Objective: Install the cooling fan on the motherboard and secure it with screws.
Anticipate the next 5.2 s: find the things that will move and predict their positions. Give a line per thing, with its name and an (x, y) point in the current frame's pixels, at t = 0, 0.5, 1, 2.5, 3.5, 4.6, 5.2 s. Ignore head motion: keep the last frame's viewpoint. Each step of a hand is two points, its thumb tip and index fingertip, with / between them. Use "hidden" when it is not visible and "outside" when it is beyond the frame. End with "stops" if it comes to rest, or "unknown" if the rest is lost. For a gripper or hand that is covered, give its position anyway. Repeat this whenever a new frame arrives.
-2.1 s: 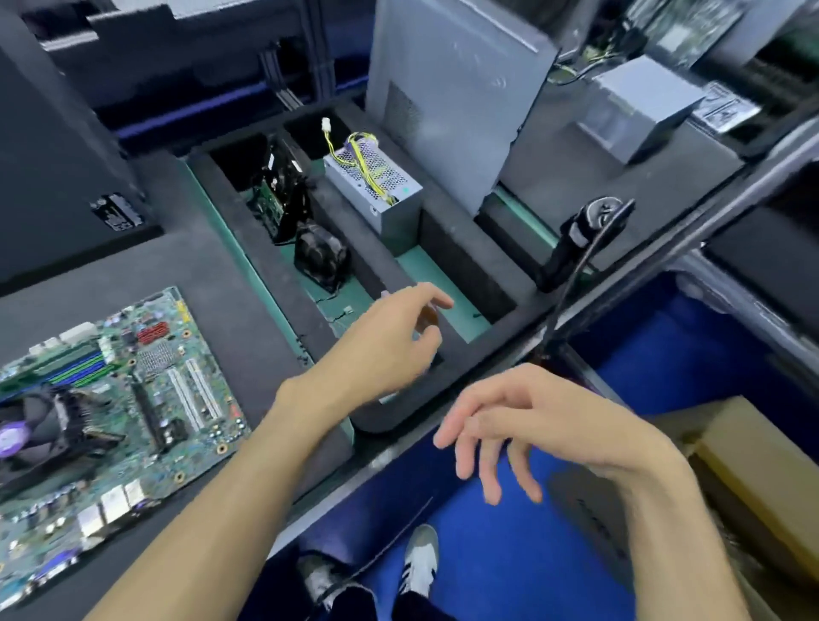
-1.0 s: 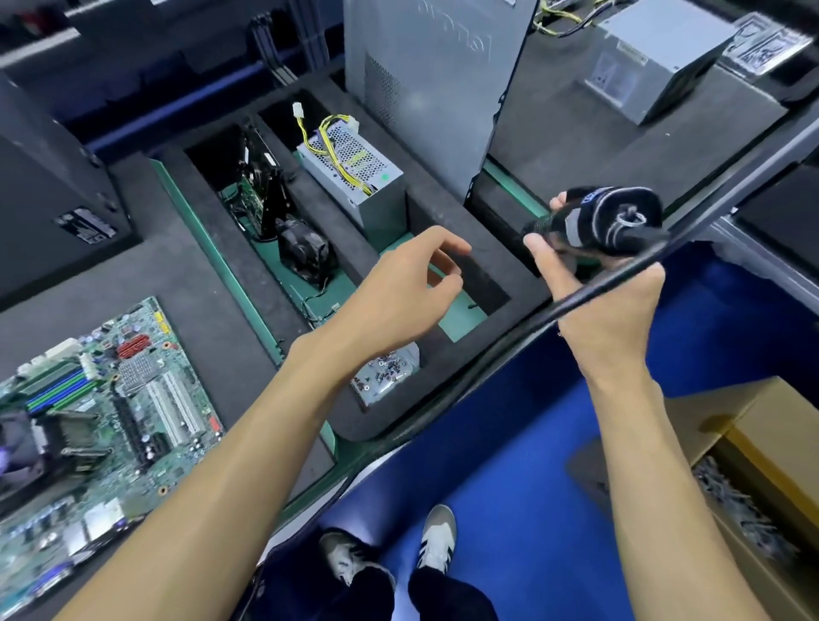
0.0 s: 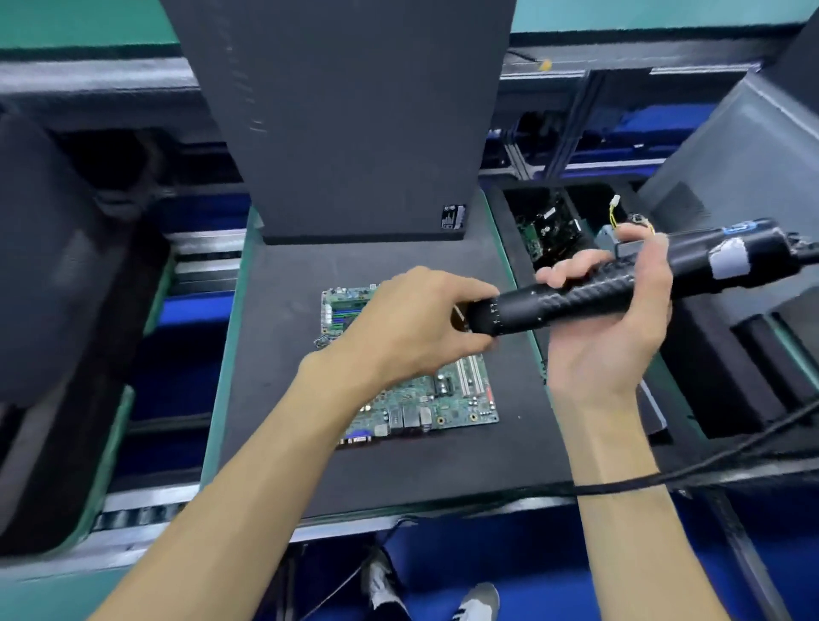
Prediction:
black electric screwdriver: (627, 279) (548, 233) hidden hidden (410, 131) (418, 138) (421, 153)
left hand: (492, 342)/(502, 308) (401, 365)/(388, 291) unknown
right hand: (637, 242)/(606, 239) (530, 194)/(513, 215) unknown

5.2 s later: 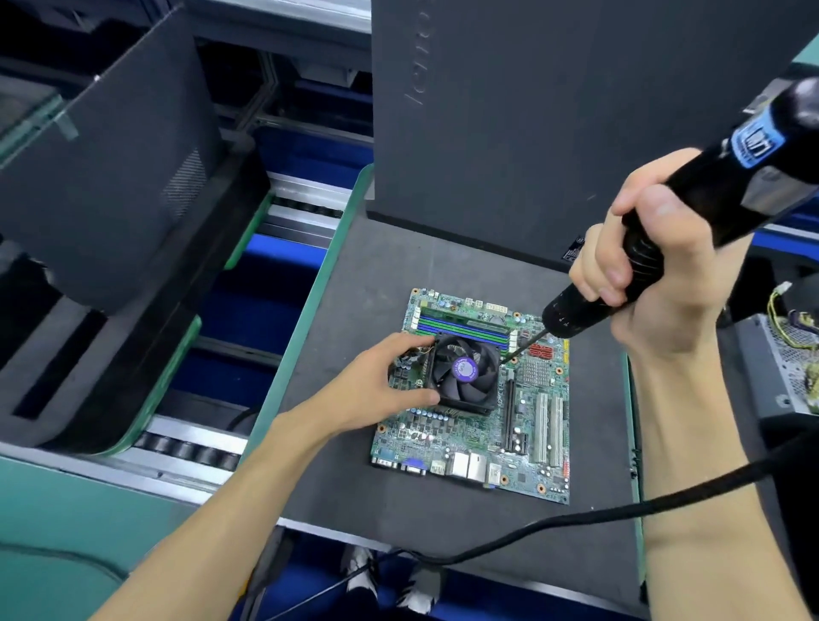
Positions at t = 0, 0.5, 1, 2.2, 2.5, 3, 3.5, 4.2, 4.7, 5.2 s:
black electric screwdriver: (685, 215) (734, 226) (614, 225) (507, 189) (499, 191) (476, 182) (467, 182) (594, 163) (566, 172) (514, 153)
left hand: (438, 396)/(433, 338) (439, 393)/(435, 335) (440, 395)/(398, 384) (437, 389)/(394, 374) (434, 388)/(393, 374) (434, 391)/(392, 375) (434, 395)/(392, 377) (440, 385)/(419, 325) (444, 383)/(417, 338) (443, 386)/(394, 342)
right hand: (626, 192)/(621, 211) (733, 159)/(707, 178) (561, 205)/(550, 217) (434, 208)/(429, 224) (427, 218)/(438, 229) (399, 210)/(391, 213) (391, 214)/(406, 229) (546, 130)/(537, 148) (511, 153)/(506, 172) (447, 156)/(452, 173)

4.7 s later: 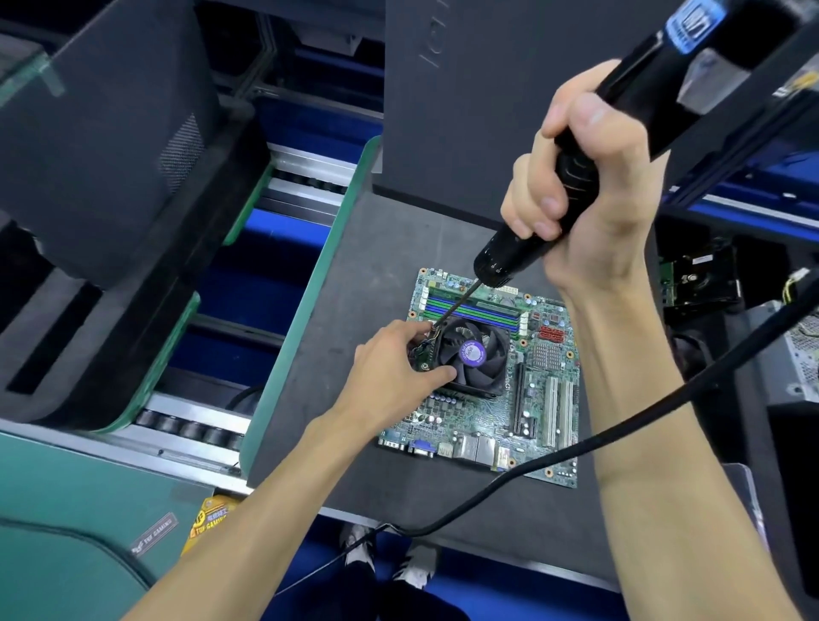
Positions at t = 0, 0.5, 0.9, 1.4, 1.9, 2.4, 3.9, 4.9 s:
black electric screwdriver: (614, 134) (557, 111) (533, 106) (547, 104) (787, 164) outside outside (763, 220)
left hand: (454, 365)/(426, 319) (452, 368)/(401, 322) (450, 364)/(397, 338) (452, 365)/(398, 338) (514, 353)/(506, 301) (519, 348)/(515, 343) (508, 397)/(509, 372) (505, 409)/(519, 349)
right hand: (552, 112)/(545, 134) (481, 113)/(484, 134) (458, 123)/(480, 140) (471, 95)/(452, 105) (739, 120)/(718, 142) (779, 162)/(760, 181) (755, 203)/(738, 214) (652, 223)/(667, 242)

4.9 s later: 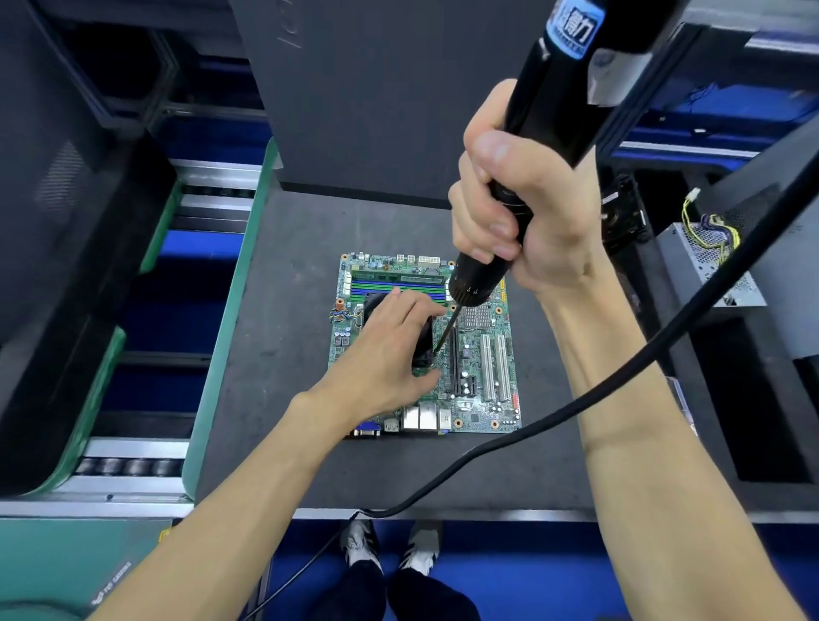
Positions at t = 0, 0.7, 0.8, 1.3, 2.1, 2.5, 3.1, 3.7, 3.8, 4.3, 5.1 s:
black electric screwdriver: (550, 128) (766, 109) outside outside outside outside outside outside outside outside hidden
left hand: (436, 372)/(439, 312) (429, 373)/(442, 314) (432, 359)/(460, 319) (684, 384)/(733, 389) (724, 399)/(744, 402) (737, 399)/(751, 401) (780, 407)/(801, 417) (803, 415)/outside (798, 414)/(818, 424) (787, 410)/(807, 420) (654, 369)/(685, 372)
right hand: (461, 151)/(484, 168) (656, 88)/(623, 113) (732, 96)/(697, 126) outside outside outside outside outside outside outside outside

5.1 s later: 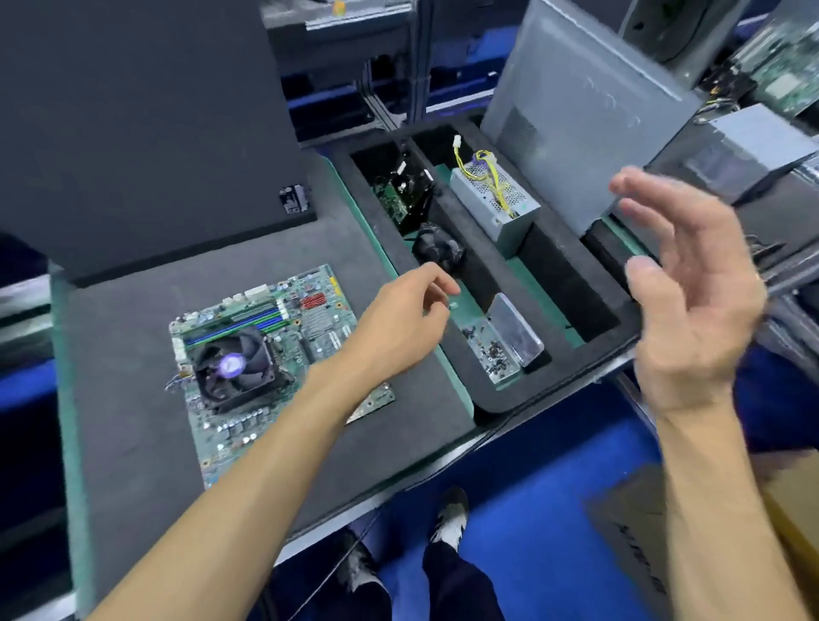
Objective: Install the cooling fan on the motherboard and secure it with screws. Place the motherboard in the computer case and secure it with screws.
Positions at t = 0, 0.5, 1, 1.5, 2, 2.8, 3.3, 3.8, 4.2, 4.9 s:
green motherboard with cooling fan: (275, 365) (275, 365) (282, 374) (299, 360) (434, 312) (477, 332) (478, 336) (507, 318) stops
black computer case: (141, 128) (141, 128) (141, 128) (141, 128) (141, 128) (141, 128) (141, 128) (141, 128) (141, 128) (133, 88)
left hand: (433, 304)/(455, 295) (189, 327)/(141, 336) (210, 363)/(199, 391) (235, 363)/(230, 382) (399, 290)/(380, 324) (461, 307)/(398, 330) (463, 299)/(409, 324) (341, 249)/(315, 295) (68, 173)/(65, 189) outside
right hand: (627, 260)/(632, 186) (258, 300)/(292, 297) (298, 323)/(360, 325) (335, 290)/(369, 312) (478, 237)/(519, 258) (516, 270)/(556, 290) (518, 272)/(555, 292) (414, 174)/(435, 199) (192, 95)/(241, 107) outside

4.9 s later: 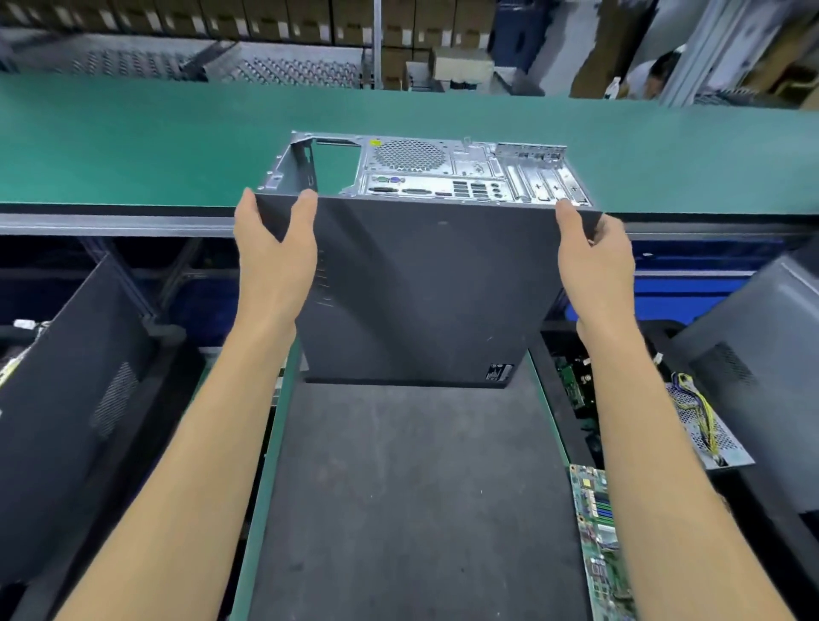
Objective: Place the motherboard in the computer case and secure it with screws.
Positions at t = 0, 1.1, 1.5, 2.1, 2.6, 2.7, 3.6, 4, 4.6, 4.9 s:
black computer case: (422, 262) (422, 422) (421, 488) (420, 477) (415, 444) (416, 442) (410, 437) stops
black cable with orange connector: (568, 408) (568, 408) (568, 408) (568, 408) (568, 408) (568, 408) (515, 319) (502, 315) (493, 310) (489, 324)
thin black wire: hidden (380, 411) (380, 411) (380, 411) (380, 411) (380, 411) (379, 403) (372, 444) (342, 495) (379, 432)
left hand: (308, 190)/(248, 186) (158, 454)/(221, 417) (191, 586)/(246, 549) (258, 571)/(278, 544) (267, 519)/(287, 504) (272, 506)/(284, 489) (411, 429)/(397, 417) (409, 483)/(400, 485) (329, 508)/(332, 519) (399, 436)/(385, 425)

